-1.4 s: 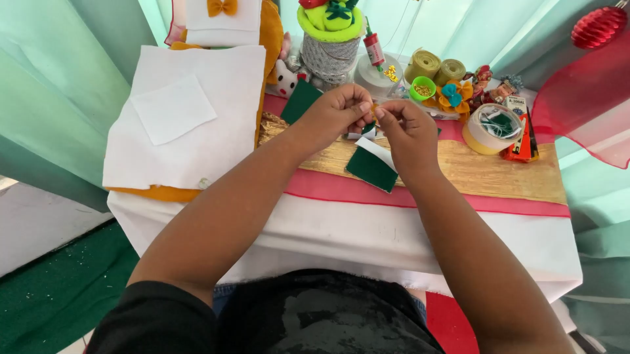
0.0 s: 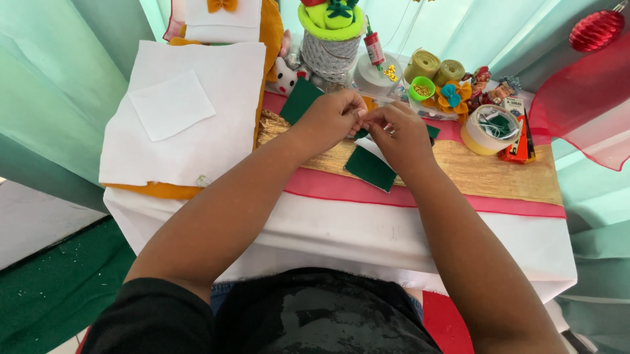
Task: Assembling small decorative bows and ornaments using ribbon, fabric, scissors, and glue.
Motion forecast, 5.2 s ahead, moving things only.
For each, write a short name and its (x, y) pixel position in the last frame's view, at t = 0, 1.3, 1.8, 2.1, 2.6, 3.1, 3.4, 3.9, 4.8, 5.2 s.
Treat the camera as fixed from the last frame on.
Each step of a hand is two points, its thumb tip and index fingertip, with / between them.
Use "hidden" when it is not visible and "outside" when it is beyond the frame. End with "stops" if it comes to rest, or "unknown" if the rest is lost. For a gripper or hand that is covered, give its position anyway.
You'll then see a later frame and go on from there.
small green felt bow: (360, 132) (368, 130) (366, 130) (367, 129) (371, 127) (375, 123) (374, 124) (370, 124) (368, 113) (371, 111)
left hand: (362, 111)/(367, 115) (370, 125)/(372, 122) (367, 122)/(369, 122) (367, 120)/(369, 121) (369, 120)/(369, 118) (372, 117)/(376, 111) (375, 117)/(379, 109) (369, 110)/(375, 111) (363, 105)/(367, 109) (360, 99)/(365, 103)
right hand: (368, 122)/(366, 116) (375, 114)/(375, 116) (377, 114)/(377, 114) (377, 114)/(378, 115) (381, 109)/(381, 111) (387, 108)/(387, 108) (385, 109)/(386, 108) (381, 110)/(381, 109) (387, 109)/(381, 107) (397, 106)/(391, 110)

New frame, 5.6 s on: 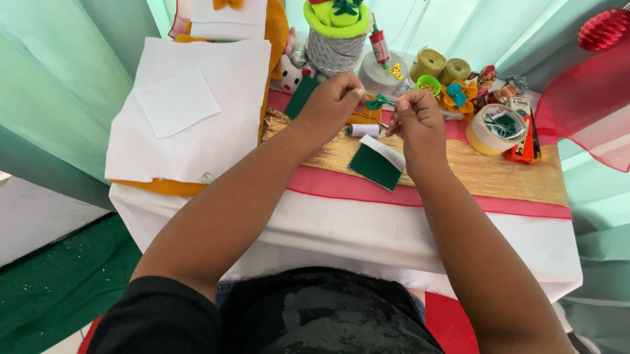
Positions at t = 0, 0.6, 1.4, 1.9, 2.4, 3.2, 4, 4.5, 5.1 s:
small green felt bow: (378, 102) (368, 103) (369, 108) (360, 127) (362, 82) stops
black-handled scissors: hidden hidden (404, 141) (389, 146) (405, 96) (397, 106) (396, 105) stops
left hand: (360, 90)/(365, 97) (355, 86)/(359, 90) (367, 111)/(369, 91) (357, 129)/(355, 110) (358, 81)/(356, 64) stops
right hand: (405, 102)/(399, 105) (386, 110)/(383, 116) (416, 132)/(413, 124) (396, 155)/(393, 140) (414, 119)/(411, 89) (404, 123)/(402, 94) (403, 121)/(400, 93) (402, 118)/(402, 90) (398, 119)/(397, 89)

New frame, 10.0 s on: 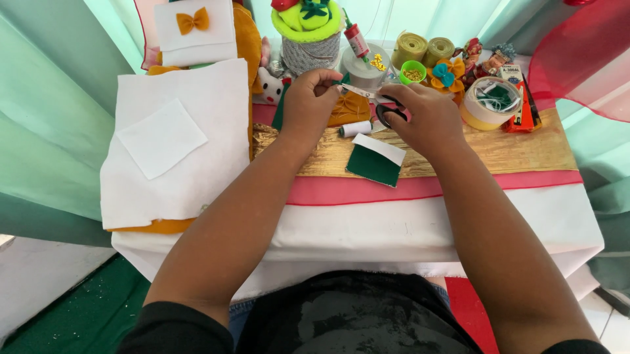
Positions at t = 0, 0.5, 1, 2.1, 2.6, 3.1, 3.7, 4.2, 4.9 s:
small green felt bow: (342, 84) (342, 81) (347, 86) (377, 105) (373, 111) (361, 101) hidden hidden hidden
black-handled scissors: (377, 98) (387, 94) (413, 113) (406, 136) stops
green and white felt pouch: (376, 160) (376, 160) (376, 160) (376, 160) (376, 160) (375, 163) (390, 117) (371, 104) (371, 118)
left hand: (337, 89)/(340, 78) (335, 87)/(339, 77) (338, 92)/(347, 78) (353, 108)/(362, 87) (368, 116)/(370, 103) (357, 105)/(360, 94) (352, 82)/(361, 86) (377, 89)/(349, 113) (371, 101)/(372, 103)
right hand: (387, 113)/(379, 87) (394, 108)/(389, 83) (420, 125)/(413, 112) (390, 106)/(388, 102) (383, 120)/(383, 113) (387, 165)/(392, 151) (402, 108)/(405, 91) (410, 83)/(396, 101) (395, 93)/(389, 103)

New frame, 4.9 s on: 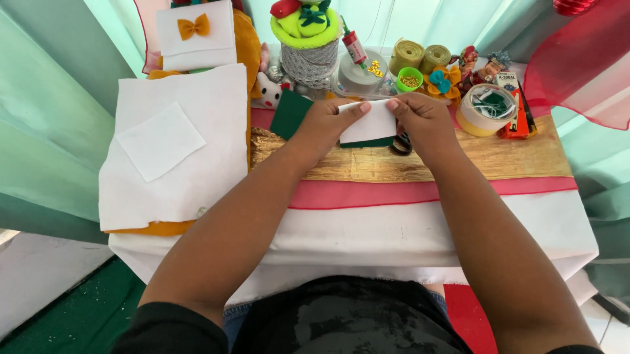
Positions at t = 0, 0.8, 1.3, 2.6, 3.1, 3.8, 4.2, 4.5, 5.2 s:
small green felt bow: hidden hidden (358, 126) (373, 107) (375, 105) (366, 96) (373, 105) (378, 101) (378, 101)
green and white felt pouch: (368, 123) (369, 116) (334, 83) (367, 105) (371, 111) (363, 102) (369, 110) (375, 106) (376, 105)
left hand: (368, 106)/(369, 108) (371, 107)/(369, 110) (340, 69)/(337, 83) (369, 93)/(369, 107) (373, 111)/(371, 120) (367, 89)/(371, 100) (370, 101)/(369, 113) (365, 96)/(369, 103) (361, 92)/(365, 94)
right hand: (392, 98)/(386, 108) (375, 111)/(376, 104) (364, 134)/(361, 119) (387, 96)/(389, 96) (392, 97)/(392, 97) (401, 96)/(406, 107) (387, 101)/(393, 103) stops

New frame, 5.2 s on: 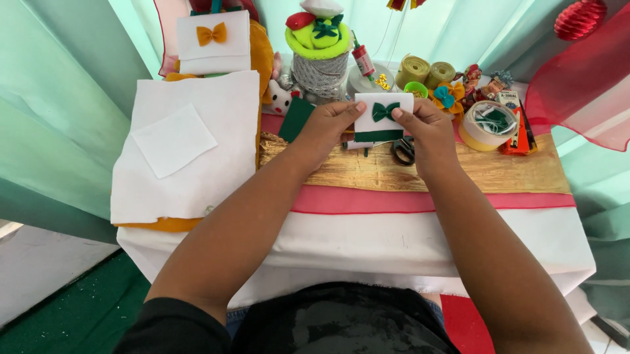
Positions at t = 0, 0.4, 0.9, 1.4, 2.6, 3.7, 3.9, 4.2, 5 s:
small green felt bow: (385, 112) (384, 107) (391, 104) (398, 101) (377, 110) (392, 105) (392, 108) (390, 109) (373, 110)
green and white felt pouch: (383, 116) (382, 112) (388, 111) (396, 109) (375, 118) (387, 114) (387, 116) (387, 115) (370, 117)
left hand: (369, 103)/(372, 105) (375, 116)/(369, 102) (364, 104)/(367, 106) (380, 123)/(363, 105) (363, 118)/(360, 74) (368, 113)/(372, 101) (366, 128)/(374, 102) (361, 125)/(373, 99) (369, 109)/(367, 108)
right hand: (394, 110)/(399, 115) (395, 108)/(397, 111) (398, 102)/(401, 106) (408, 101)/(413, 106) (386, 115)/(385, 112) (402, 105)/(400, 106) (405, 108)/(405, 110) (406, 108)/(406, 112) (413, 100)/(416, 99)

